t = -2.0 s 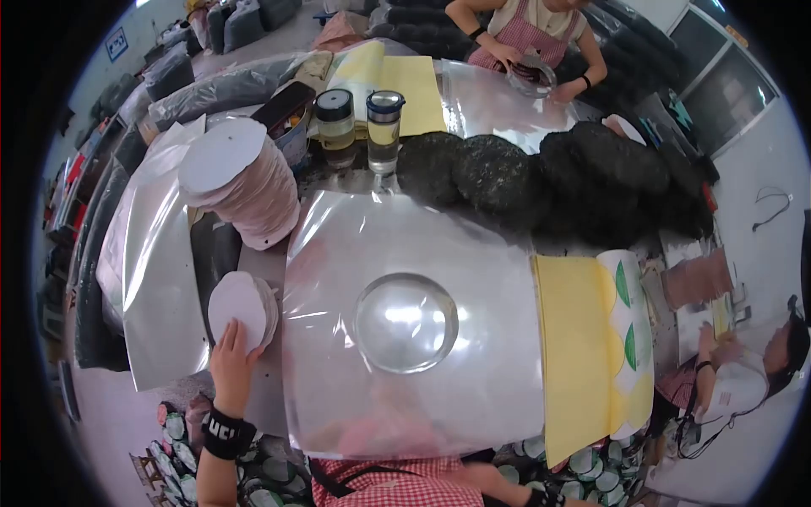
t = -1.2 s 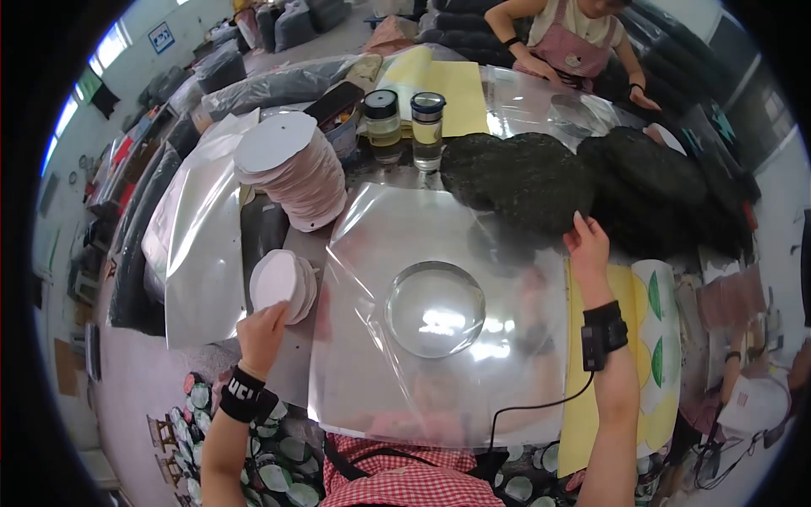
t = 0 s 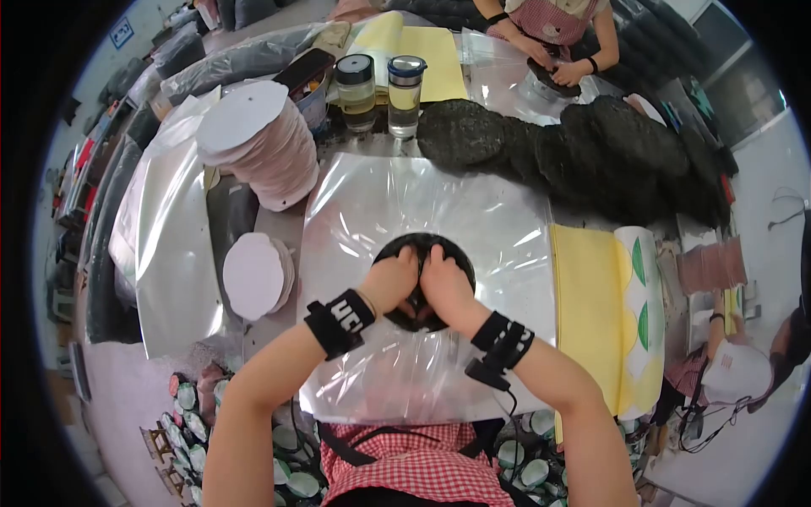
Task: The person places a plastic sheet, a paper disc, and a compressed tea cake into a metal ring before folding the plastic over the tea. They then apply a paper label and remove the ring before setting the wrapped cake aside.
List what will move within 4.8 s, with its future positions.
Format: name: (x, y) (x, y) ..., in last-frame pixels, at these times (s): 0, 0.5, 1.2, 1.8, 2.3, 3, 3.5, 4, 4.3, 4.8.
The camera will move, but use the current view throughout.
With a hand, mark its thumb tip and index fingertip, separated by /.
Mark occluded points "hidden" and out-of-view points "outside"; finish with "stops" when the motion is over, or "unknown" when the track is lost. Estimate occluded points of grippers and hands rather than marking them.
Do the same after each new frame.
metal ring: (423, 284) (423, 284) (423, 284) (423, 284) (423, 284) (423, 284) (423, 284) (423, 284) (423, 284) (439, 316)
clear plastic sheet: (426, 286) (426, 286) (430, 279) (431, 260) (423, 292) (416, 297) stops
dark round tea cake: (423, 281) (423, 286) (426, 285) (427, 292) (421, 302) (429, 300) (430, 304) (423, 300) stops
round green paper label: hidden hidden hidden hidden hidden hidden (653, 324) (424, 298) (421, 304) (420, 295)
left hand: (404, 313)/(408, 259) (318, 382)/(315, 370) (434, 313)/(418, 290) (440, 303)/(436, 264) (431, 310)/(425, 299) (431, 326)/(431, 283) (431, 326)/(432, 284) (438, 332)/(442, 301) (440, 334)/(442, 299) (388, 319)/(383, 283)
right hand: (432, 275)/(435, 264) (496, 394)/(500, 374) (525, 318)/(555, 284) (461, 287)/(467, 260) (449, 281)/(446, 289) (482, 312)/(483, 309) (663, 346)/(664, 345) (446, 347)/(458, 336) (426, 313)/(432, 271) (390, 325)/(380, 283)

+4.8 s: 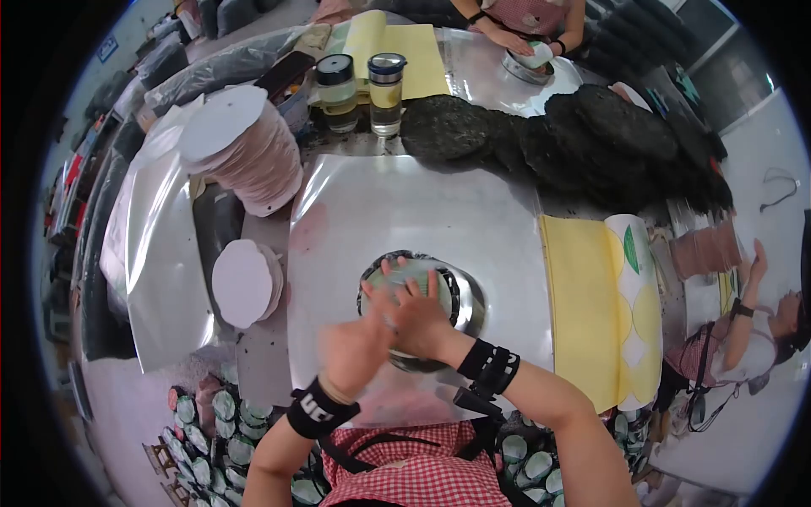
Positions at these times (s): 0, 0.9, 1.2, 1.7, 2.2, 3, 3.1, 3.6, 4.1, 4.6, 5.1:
metal ring: (431, 314) (402, 354) (350, 433) (419, 295) stops
clear plastic sheet: hidden (419, 292) (420, 285) (416, 286) (416, 286) (416, 286) (416, 286) (416, 286) (416, 286) (417, 275) (416, 279)
dark round tea cake: (445, 127) (445, 127) (445, 127) (445, 127) (443, 131) (413, 276) (413, 280) (413, 284) (410, 293) (413, 287) (435, 295)
left hand: (379, 320)/(372, 283) (322, 415)/(318, 407) (301, 380)/(304, 374) (270, 325)/(255, 304) (259, 314)/(258, 297) (412, 311)/(404, 239) (404, 320)/(402, 242) (394, 321)/(397, 262) (250, 321)/(259, 286) (411, 325)/(396, 304) (418, 302)/(404, 264)
right hand: (381, 326)/(369, 284) (431, 399)/(436, 371) (398, 446)/(393, 423) (463, 450)/(454, 434) (472, 133)/(479, 152) (435, 297)/(445, 234) (432, 297)/(434, 229) (427, 300)/(427, 261) (606, 307)/(604, 281) (447, 320)/(483, 256) (447, 306)/(437, 276)

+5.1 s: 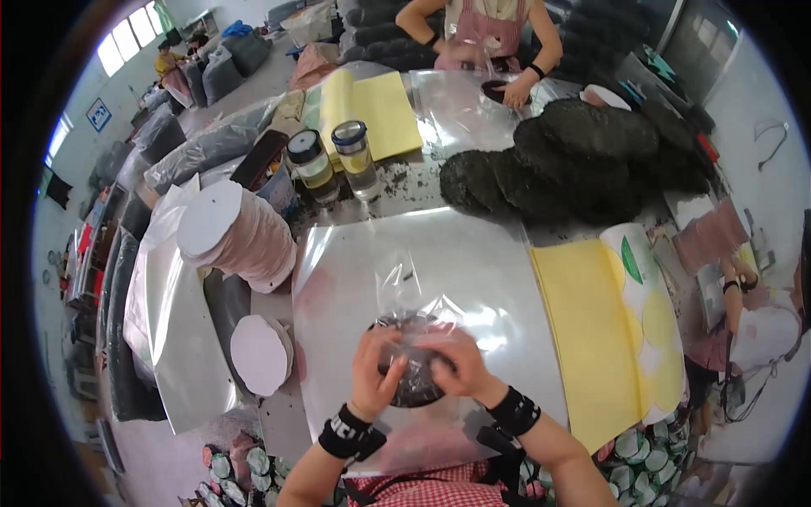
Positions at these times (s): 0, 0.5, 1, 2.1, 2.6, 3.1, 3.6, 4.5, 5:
metal ring: (411, 360) (411, 360) (411, 360) (411, 360) (411, 360) (424, 363) (426, 417) (398, 367) (404, 345)
clear plastic sheet: (412, 336) (420, 352) (422, 355) (422, 364) (423, 360) (424, 363) outside hidden hidden
dark round tea cake: (411, 360) (412, 368) (422, 361) (419, 377) (423, 366) (423, 365) outside hidden hidden
round green paper label: hidden hidden hidden (580, 322) (417, 375) (416, 362) outside hidden hidden
left hand: (408, 361)/(392, 328) (426, 372)/(420, 358) (441, 383)/(430, 338) (443, 382)/(433, 338) (445, 392)/(444, 354) (378, 372)/(375, 345) (375, 446)/(365, 418) (339, 472)/(337, 468) (276, 388)/(255, 366)
right hand: (434, 362)/(420, 337) (418, 362)/(423, 355) (440, 369)/(439, 366) (569, 317)/(578, 287) (415, 380)/(427, 324) (394, 391)/(383, 349) (381, 424)/(378, 406) (422, 422)/(415, 387) (568, 355)/(568, 360)

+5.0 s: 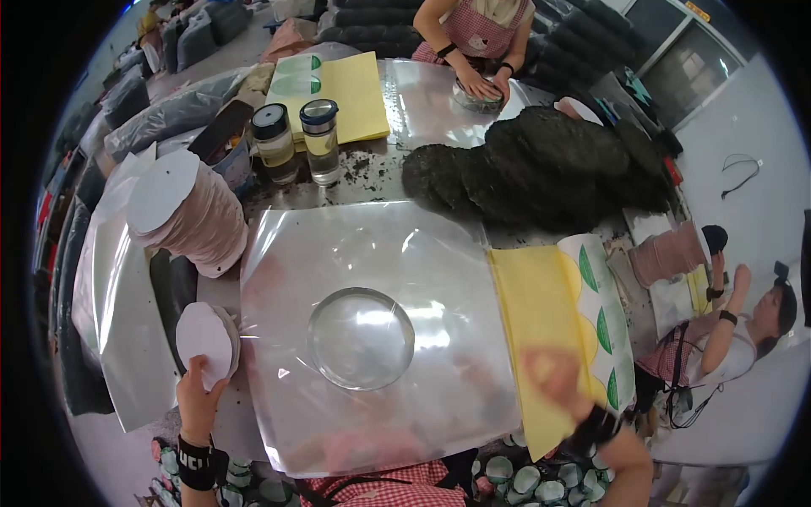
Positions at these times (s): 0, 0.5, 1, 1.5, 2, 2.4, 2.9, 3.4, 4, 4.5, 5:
clear plastic sheet: (371, 337) (371, 337) (371, 337) (371, 337) (371, 337) (371, 337) (370, 323) (356, 325) (360, 343) (357, 344) (352, 344)
white paper disc: (203, 343) (200, 342) (357, 339) hidden hidden hidden hidden hidden hidden hidden hidden
dark round tea cake: (573, 142) (562, 136) (457, 212) (354, 339) (354, 349) (353, 359) (354, 351) (365, 356) (353, 349) (371, 359) (383, 361)
left hand: (224, 384)/(202, 360) (216, 376)/(214, 373) (362, 391)/(366, 382) (349, 373)/(336, 300) (363, 392)/(353, 366) (330, 474)/(319, 467) (382, 370)/(354, 350) (338, 352)/(324, 310) (357, 355)/(357, 345) (380, 373)/(369, 326) (381, 373)/(371, 328)
right hand: (528, 359)/(527, 364) (589, 156)/(595, 167) (508, 237)/(513, 229) (369, 370)/(359, 310) (371, 383)/(369, 349) (463, 480)/(460, 473) (393, 384)/(423, 328) (340, 349)/(347, 336) (370, 334)/(375, 343) (497, 360)/(497, 354) (616, 394)/(616, 394)

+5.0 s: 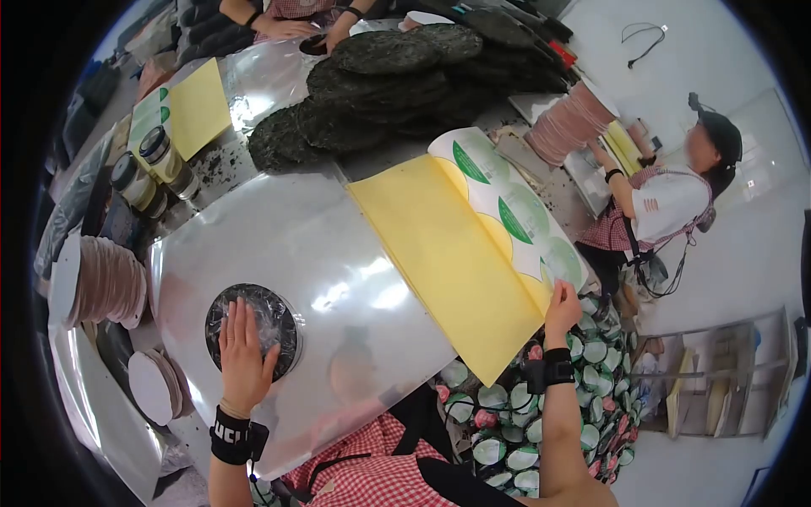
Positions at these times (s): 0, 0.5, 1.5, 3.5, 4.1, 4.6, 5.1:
dark round tea cake: (252, 333) (236, 341) (227, 337) hidden hidden hidden hidden
round green paper label: (563, 266) (475, 227) (243, 335) hidden hidden hidden hidden
white paper disc: (150, 387) (150, 387) (150, 387) (149, 385) (232, 322) hidden hidden
dark round tea cake: (387, 53) (387, 53) (387, 53) (387, 53) (315, 96) (238, 316) (254, 318)
left hand: (273, 347)/(246, 308) (275, 348)/(239, 309) (219, 358)/(206, 335) (173, 404)/(153, 392) (252, 371)/(246, 356) (252, 356)/(212, 303) (258, 360)/(234, 314)
right hand: (558, 285)/(559, 284) (473, 291)/(489, 271) (238, 368)/(210, 334) (421, 328)/(421, 325) (363, 122)/(369, 125) (269, 338)/(235, 276) (265, 321)/(255, 300)

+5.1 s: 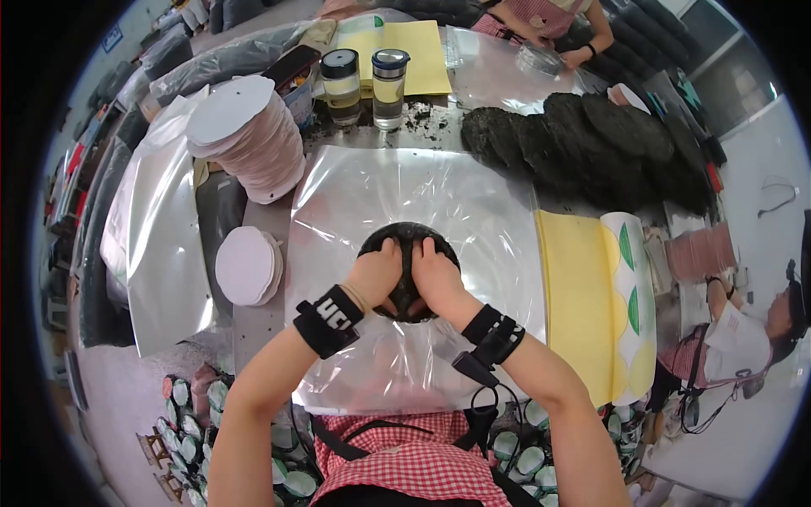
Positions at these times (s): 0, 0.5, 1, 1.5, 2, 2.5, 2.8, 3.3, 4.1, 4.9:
metal ring: (409, 274) (409, 274) (409, 274) (409, 274) (409, 274) (409, 274) (409, 274) (409, 274) (409, 274) (435, 305)
clear plastic sheet: (416, 279) (416, 279) (411, 267) (398, 252) (402, 273) (406, 278) stops
round green paper label: hidden hidden hidden hidden hidden hidden (645, 306) (646, 309) (411, 285) (409, 280)
left hand: (390, 308)/(392, 257) (260, 294)/(266, 272) (404, 306)/(391, 295) (406, 285)/(387, 223) (411, 300)/(386, 249) (421, 307)/(418, 256) (422, 305)/(423, 258) (422, 304)/(425, 260) (423, 316)/(427, 281) (397, 313)/(396, 275)
right hand: (418, 280)/(421, 258) (588, 294)/(592, 271) (430, 315)/(477, 252) (415, 290)/(411, 262) (436, 277)/(415, 275) (422, 295)/(420, 286) (610, 320)/(623, 313) (628, 323)/(630, 324) (419, 339)/(432, 282) (381, 309)/(374, 266)

